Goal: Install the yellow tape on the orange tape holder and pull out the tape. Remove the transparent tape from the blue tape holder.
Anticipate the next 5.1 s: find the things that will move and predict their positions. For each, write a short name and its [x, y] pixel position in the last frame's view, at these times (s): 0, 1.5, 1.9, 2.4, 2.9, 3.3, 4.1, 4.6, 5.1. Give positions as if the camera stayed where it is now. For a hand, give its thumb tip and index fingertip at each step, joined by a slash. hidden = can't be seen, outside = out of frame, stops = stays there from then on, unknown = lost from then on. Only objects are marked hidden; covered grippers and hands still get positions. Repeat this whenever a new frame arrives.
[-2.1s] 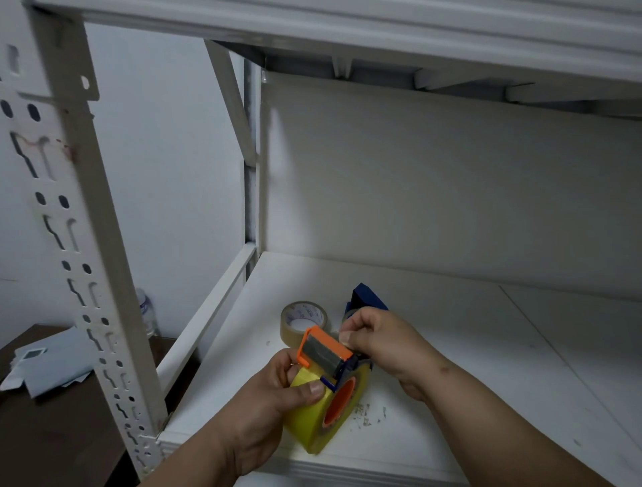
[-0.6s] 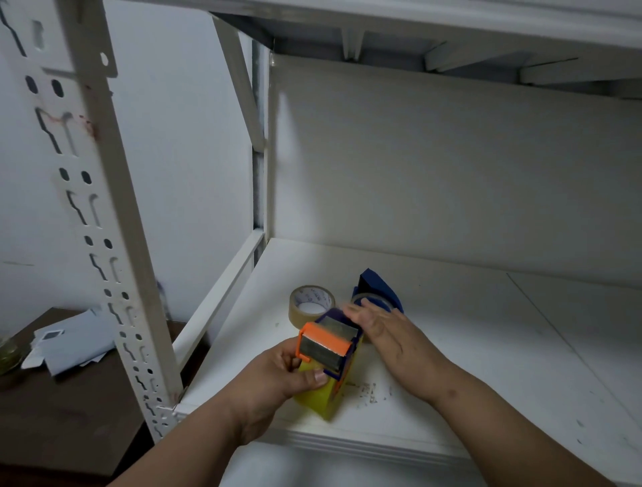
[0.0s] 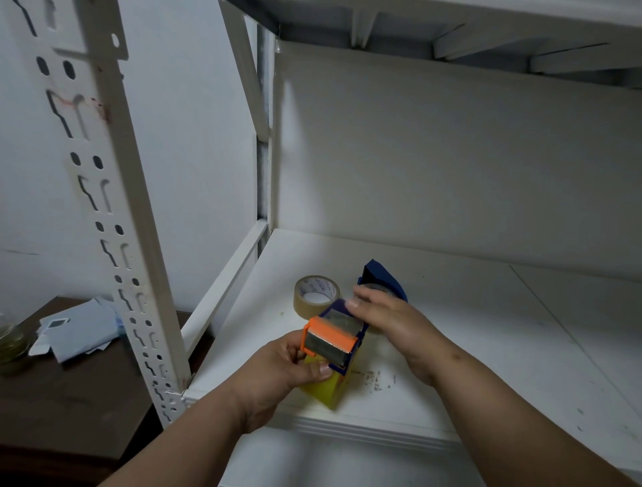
orange and navy tape dispenser with yellow tape: [331, 353] [330, 352] [333, 349] [334, 347] [335, 343] [335, 342] [296, 345] [291, 330] [301, 303]
left hand: [334, 373]/[344, 346] [337, 368]/[345, 342] [338, 360]/[344, 337] [340, 352]/[347, 334] [341, 348]/[349, 330] [339, 345]/[344, 325] [272, 309]/[272, 321] [272, 319]/[268, 310] [280, 292]/[278, 292]
right hand: [342, 301]/[346, 284] [325, 306]/[332, 299] [334, 306]/[334, 299] [334, 303]/[333, 310] [352, 312]/[338, 307] [366, 317]/[347, 296] [306, 330]/[318, 315] [303, 311]/[316, 296] [321, 298]/[326, 288]

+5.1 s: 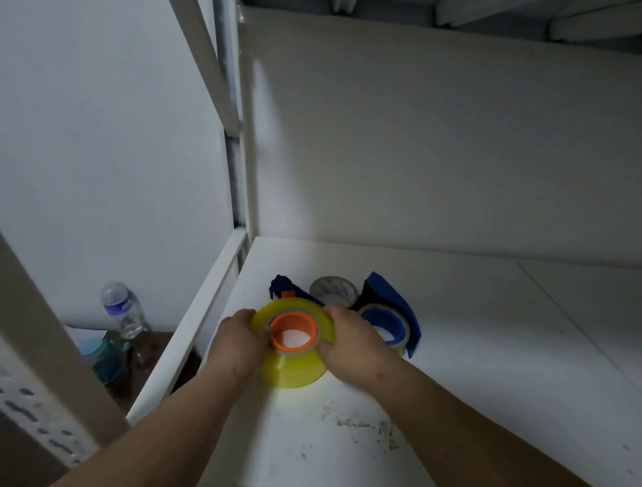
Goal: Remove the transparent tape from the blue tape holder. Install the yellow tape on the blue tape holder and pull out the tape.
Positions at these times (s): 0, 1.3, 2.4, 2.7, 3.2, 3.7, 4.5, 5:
blue tape dispenser: [389, 312] [414, 340] [413, 321] [420, 321] [458, 326] [446, 324] [396, 324] [430, 348]
transparent tan tape roll: [382, 328] [421, 371] [418, 352] [427, 351] [442, 363] [424, 363] [463, 323] [460, 349]
left hand: [265, 326]/[263, 324] [336, 362]/[321, 331] [379, 339]/[393, 361] [389, 344]/[399, 348] [393, 338]/[415, 339] [386, 330]/[399, 329] [345, 323]/[350, 311] [365, 339]/[374, 335]
right hand: [316, 333]/[321, 317] [413, 378]/[396, 353] [415, 357]/[406, 354] [427, 356]/[421, 355] [450, 348]/[437, 329] [446, 337]/[446, 338] [454, 324]/[447, 309] [472, 370]/[445, 346]

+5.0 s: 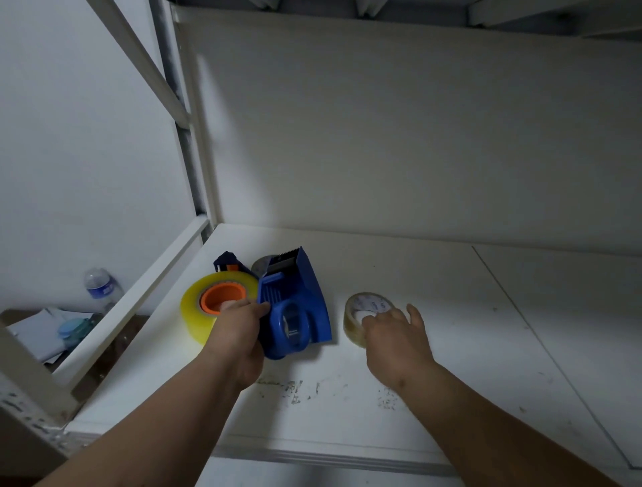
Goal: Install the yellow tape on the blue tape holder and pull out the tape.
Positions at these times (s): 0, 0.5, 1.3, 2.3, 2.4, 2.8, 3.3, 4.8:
blue tape dispenser: [294, 304] [346, 266] [594, 320] outside outside outside outside outside
left hand: [269, 306]/[274, 301] [322, 271]/[328, 262] [563, 321]/[576, 312] outside outside outside outside outside
right hand: [380, 339]/[364, 318] [387, 310]/[376, 290] [613, 376]/[599, 343] outside outside outside outside outside

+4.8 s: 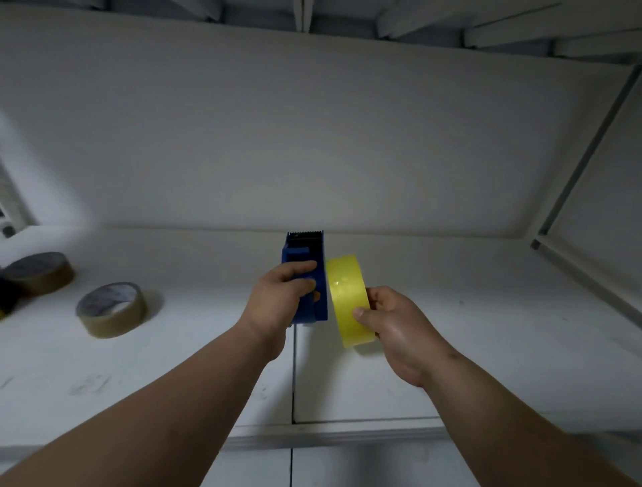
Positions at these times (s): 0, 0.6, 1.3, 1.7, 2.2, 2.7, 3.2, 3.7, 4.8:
blue tape dispenser: [304, 276] [213, 279] outside outside outside outside outside outside outside
yellow tape roll with patterned core: [350, 300] [264, 306] [60, 297] [21, 303] [37, 291] outside outside outside [1, 295]
left hand: [309, 284]/[316, 264] [226, 303]/[239, 262] outside outside outside outside outside outside outside
right hand: [355, 310]/[351, 298] [263, 321]/[263, 300] [19, 319]/[37, 297] outside outside/[11, 282] outside outside outside outside

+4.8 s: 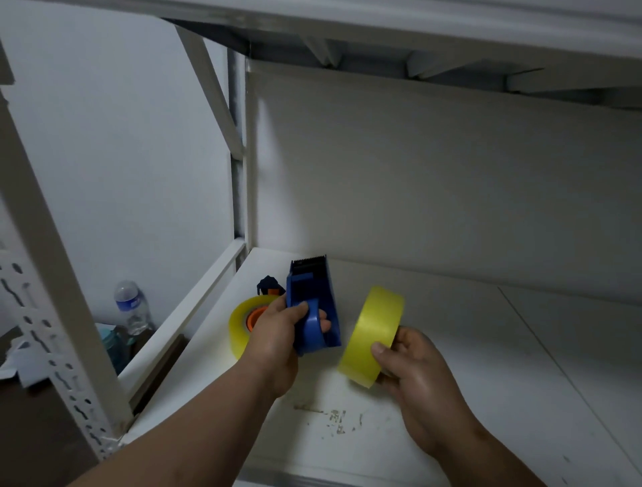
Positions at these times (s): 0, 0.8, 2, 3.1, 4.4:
blue tape dispenser: [312, 304] [323, 302] [367, 316] [380, 318] [334, 300]
yellow tape roll with patterned core: [372, 336] [351, 343] [370, 379] [362, 383] [353, 344]
left hand: [305, 304]/[312, 295] [331, 300]/[332, 291] [360, 379]/[386, 323] [352, 359]/[383, 328] [360, 344]/[347, 294]
right hand: [372, 345]/[368, 330] [350, 365]/[352, 337] [395, 351]/[382, 348] [406, 351]/[380, 334] [355, 360]/[360, 325]

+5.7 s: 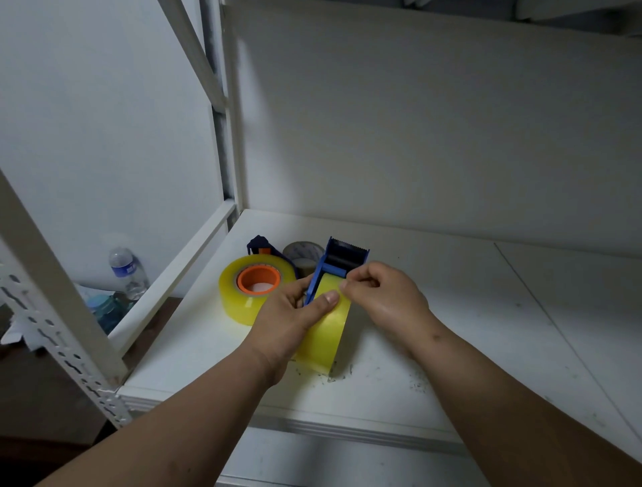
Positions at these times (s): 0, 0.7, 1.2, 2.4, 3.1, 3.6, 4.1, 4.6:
blue tape dispenser: [336, 271] [329, 270] [320, 265] [315, 268] [311, 263] stops
left hand: [337, 295]/[340, 279] [340, 311]/[337, 275] [342, 291]/[320, 269] [331, 282]/[325, 269] [323, 272]/[321, 262] [335, 285]/[328, 265] [329, 279]/[327, 265] [328, 277]/[326, 269]
right hand: [343, 278]/[345, 276] [343, 274]/[342, 278] [327, 276]/[330, 276] [343, 269]/[348, 275] [328, 260]/[338, 267] [328, 259]/[339, 267] [333, 254]/[342, 259] [335, 252]/[342, 259]

